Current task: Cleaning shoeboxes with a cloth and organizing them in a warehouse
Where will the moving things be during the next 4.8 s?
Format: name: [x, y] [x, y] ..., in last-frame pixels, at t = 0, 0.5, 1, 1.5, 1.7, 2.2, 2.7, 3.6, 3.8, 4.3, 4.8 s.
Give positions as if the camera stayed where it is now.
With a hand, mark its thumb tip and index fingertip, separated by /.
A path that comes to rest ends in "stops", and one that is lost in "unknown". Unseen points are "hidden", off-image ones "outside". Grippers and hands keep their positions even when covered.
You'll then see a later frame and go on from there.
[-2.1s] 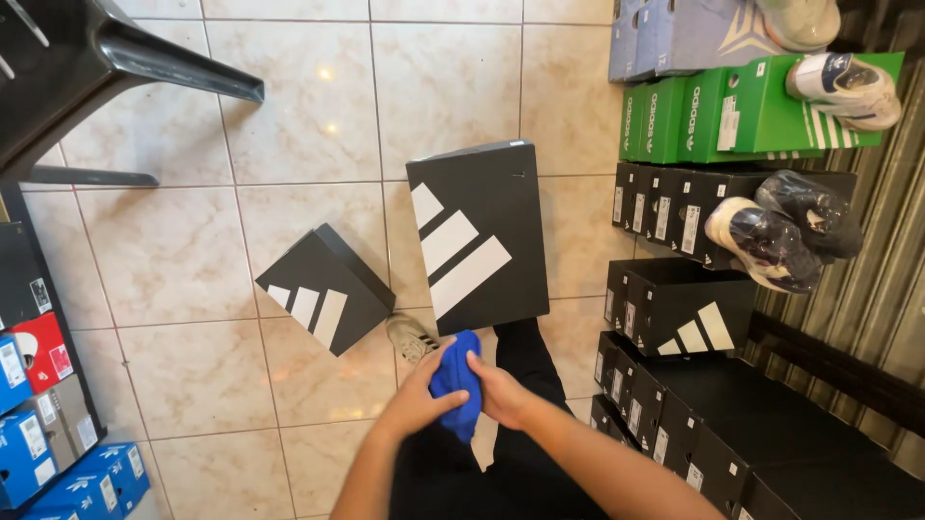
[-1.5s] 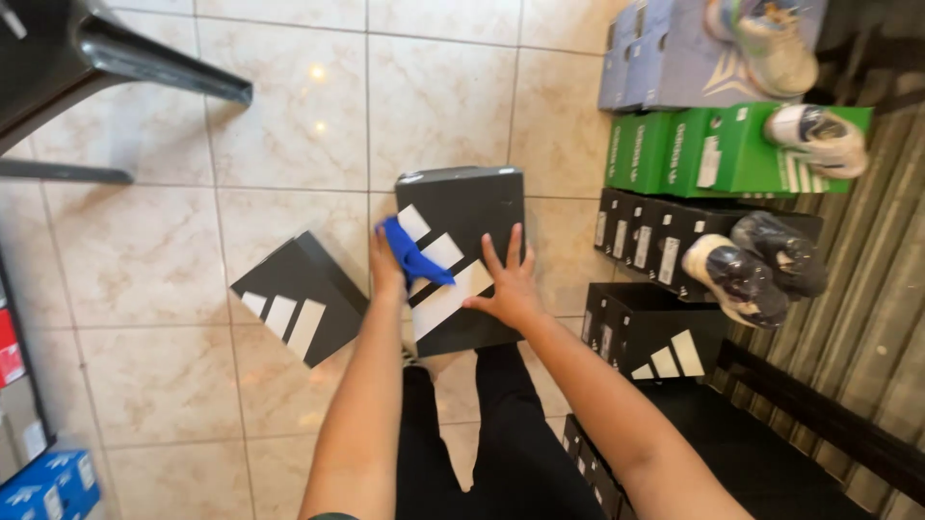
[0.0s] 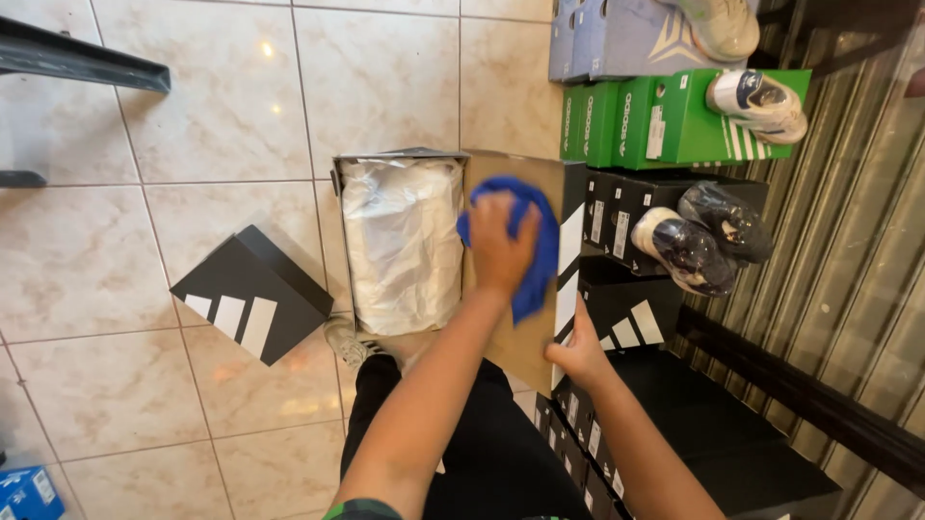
blue cloth: [517, 243] [531, 224] [383, 316] [329, 327] [346, 335] [328, 279] [323, 314] [369, 346] [456, 366] [566, 326] [585, 331]
black Adidas shoebox: [448, 253] [452, 248] [434, 241] [408, 235] [402, 237] [406, 249] [425, 269] [482, 315] [545, 346] [634, 336] [653, 340]
left hand: [536, 211]/[518, 205] [556, 208]/[547, 181] [375, 319]/[368, 307] [361, 286]/[328, 267] [372, 284]/[356, 269] [358, 237]/[333, 200] [349, 257]/[327, 252] [419, 328]/[416, 285] [491, 352]/[496, 311] [600, 319]/[595, 291] [616, 316]/[606, 295]
right hand: [549, 353]/[544, 294] [551, 354]/[556, 290] [479, 352]/[508, 279] [428, 260]/[482, 227] [431, 253]/[451, 229] [513, 253]/[541, 245] [494, 304]/[492, 303] [478, 339]/[472, 327] [520, 373]/[514, 362] [613, 366]/[599, 360] [619, 356]/[622, 374]

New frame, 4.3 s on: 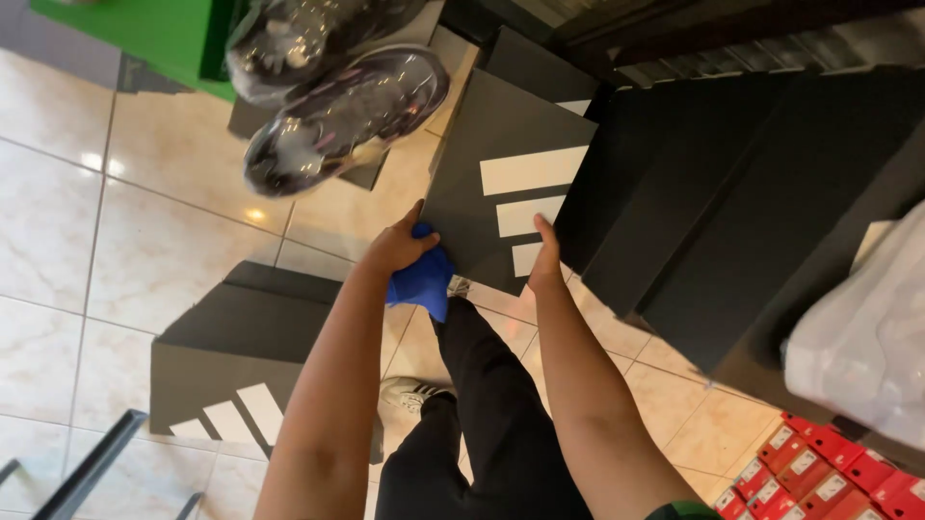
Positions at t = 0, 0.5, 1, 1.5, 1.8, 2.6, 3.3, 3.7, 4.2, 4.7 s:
blue cloth: [422, 279] [454, 248] [465, 228] [407, 331] [262, 420] [157, 381] [182, 306] [321, 327] [332, 364] [354, 488]
black Adidas shoebox: [506, 181] [534, 150] [546, 131] [536, 131] stops
black Adidas shoebox: [231, 393] [231, 393] [231, 393] [231, 393] [231, 393] [226, 390] [244, 378] [265, 371] [259, 371] [247, 387]
left hand: [437, 233]/[420, 201] [461, 196]/[441, 180] [475, 175]/[456, 158] [376, 305]/[379, 297] [256, 440]/[248, 431] [290, 400]/[245, 419] [287, 406]/[248, 424] [289, 408]/[248, 428] [288, 402]/[247, 423] [291, 427]/[259, 429]
right hand: [543, 214]/[539, 213] [534, 202]/[572, 199] [553, 184]/[590, 178] [402, 364]/[412, 303] [278, 434]/[250, 402] [138, 388]/[143, 366] [161, 313]/[182, 276] [260, 317]/[280, 294] [303, 356]/[312, 336] [331, 423]/[340, 414]

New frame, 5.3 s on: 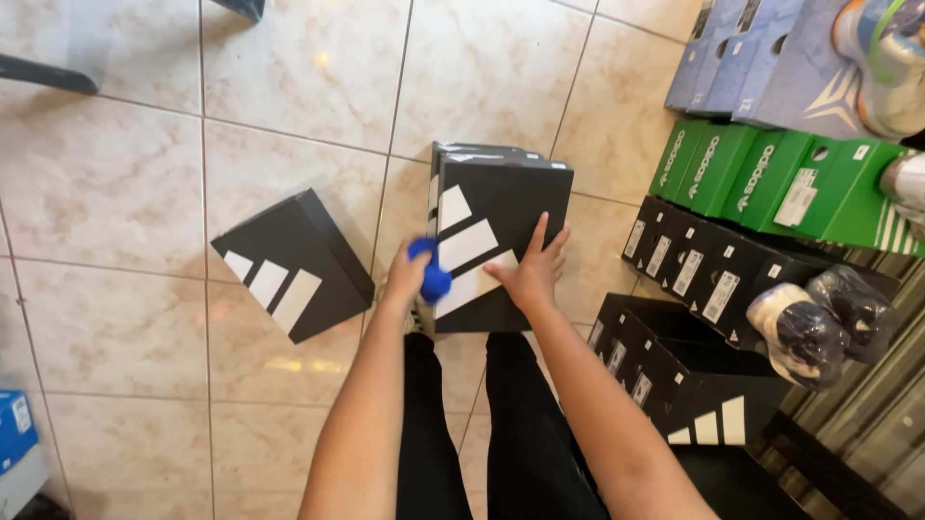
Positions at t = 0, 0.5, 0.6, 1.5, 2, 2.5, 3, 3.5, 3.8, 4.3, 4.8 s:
blue cloth: [431, 270] [431, 292] [426, 316] [634, 270] [659, 239] [648, 227] [491, 293] [434, 318] [426, 313] [447, 377] [568, 437]
black Adidas shoebox: [500, 246] [502, 252] [500, 258] [544, 260] [547, 262] [546, 256] [532, 251] [503, 241] [503, 244] [522, 281] [669, 459]
left hand: [432, 252]/[420, 235] [433, 273]/[430, 267] [442, 284]/[437, 278] [643, 305]/[655, 281] [669, 276]/[684, 251] [650, 279]/[672, 257] [488, 305]/[500, 290] [463, 272]/[426, 239] [476, 273]/[443, 237] [494, 344]/[474, 314] [649, 465]/[629, 340]
right hand: [484, 269]/[550, 213] [485, 271]/[550, 218] [488, 267]/[550, 217] [644, 352]/[666, 288] [643, 358]/[657, 293] [644, 359]/[661, 294] [583, 364]/[612, 298] [520, 256]/[555, 239] [526, 266]/[535, 250] [572, 305]/[584, 265] [752, 475]/[720, 386]

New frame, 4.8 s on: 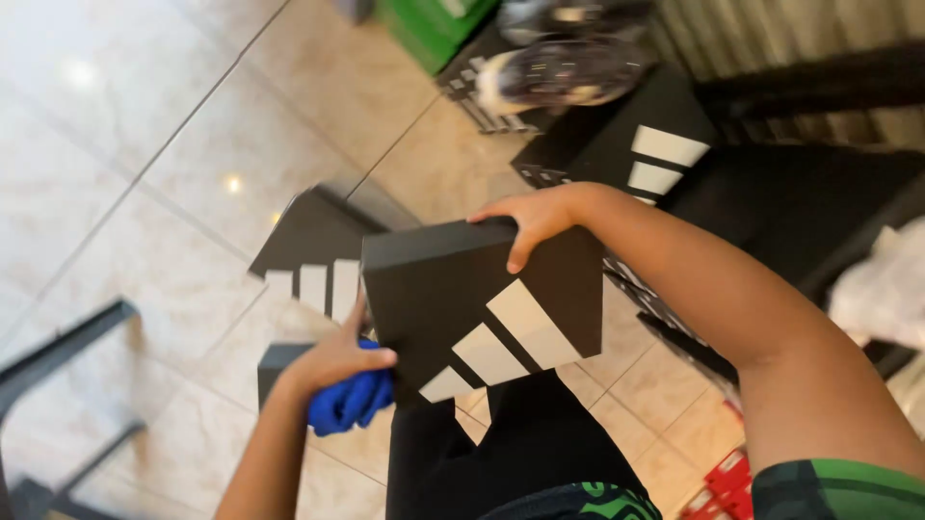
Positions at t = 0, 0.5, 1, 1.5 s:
blue cloth: [351, 397] [519, 324] [589, 285] [586, 247]
black Adidas shoebox: [484, 311] [617, 232] [653, 183] [667, 160]
left hand: [422, 354]/[384, 272] [552, 274]/[521, 250] [615, 236]/[573, 225] [607, 205]/[575, 177]
right hand: [514, 272]/[475, 221] [640, 182]/[660, 116] [662, 221]/[664, 237] [661, 230]/[661, 237]

